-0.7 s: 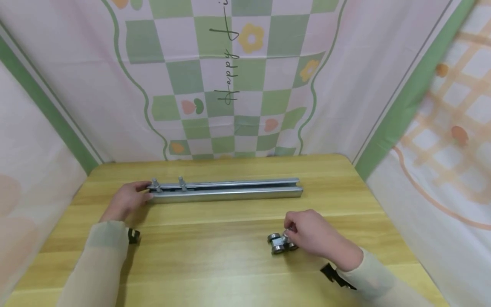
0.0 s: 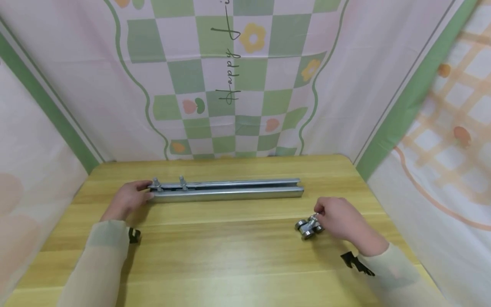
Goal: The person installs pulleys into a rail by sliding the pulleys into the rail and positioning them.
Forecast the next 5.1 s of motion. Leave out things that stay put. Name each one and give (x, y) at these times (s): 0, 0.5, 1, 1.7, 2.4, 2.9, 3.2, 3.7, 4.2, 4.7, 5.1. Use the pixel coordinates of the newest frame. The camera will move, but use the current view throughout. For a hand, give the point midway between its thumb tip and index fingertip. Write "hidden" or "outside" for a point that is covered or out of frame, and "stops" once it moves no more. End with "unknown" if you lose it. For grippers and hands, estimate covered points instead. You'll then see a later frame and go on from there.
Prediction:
four-wheeled metal pulley: (309, 227) (322, 216) (328, 212) (325, 192) (317, 189) (309, 188) (309, 188) (302, 187) (297, 186) (295, 186) (291, 186)
right hand: (326, 214) (341, 204) (344, 201) (343, 180) (332, 175) (323, 174) (322, 174) (316, 174) (310, 174) (308, 174) (304, 174)

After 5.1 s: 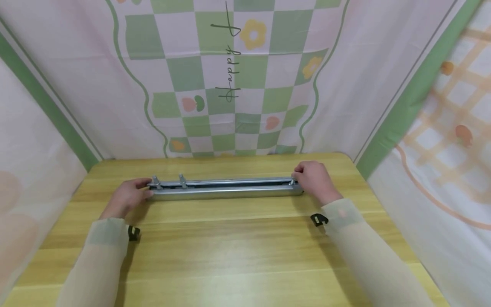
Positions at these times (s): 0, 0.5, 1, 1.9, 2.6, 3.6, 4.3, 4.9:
four-wheeled metal pulley: (292, 185) (285, 185) (274, 185) (269, 185) (261, 185) (240, 186) (224, 186) (212, 186)
right hand: (304, 173) (296, 174) (285, 175) (279, 176) (271, 176) (249, 177) (232, 178) (220, 178)

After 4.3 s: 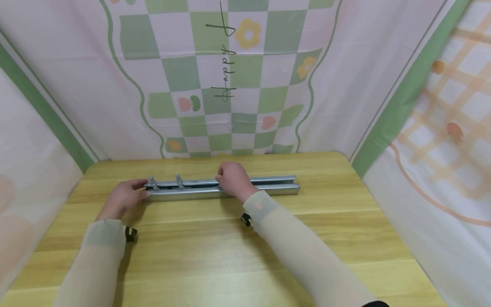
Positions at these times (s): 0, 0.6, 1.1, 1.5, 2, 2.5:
four-wheeled metal pulley: (221, 186) (209, 186) (205, 186) stops
right hand: (228, 177) (217, 178) (213, 178) stops

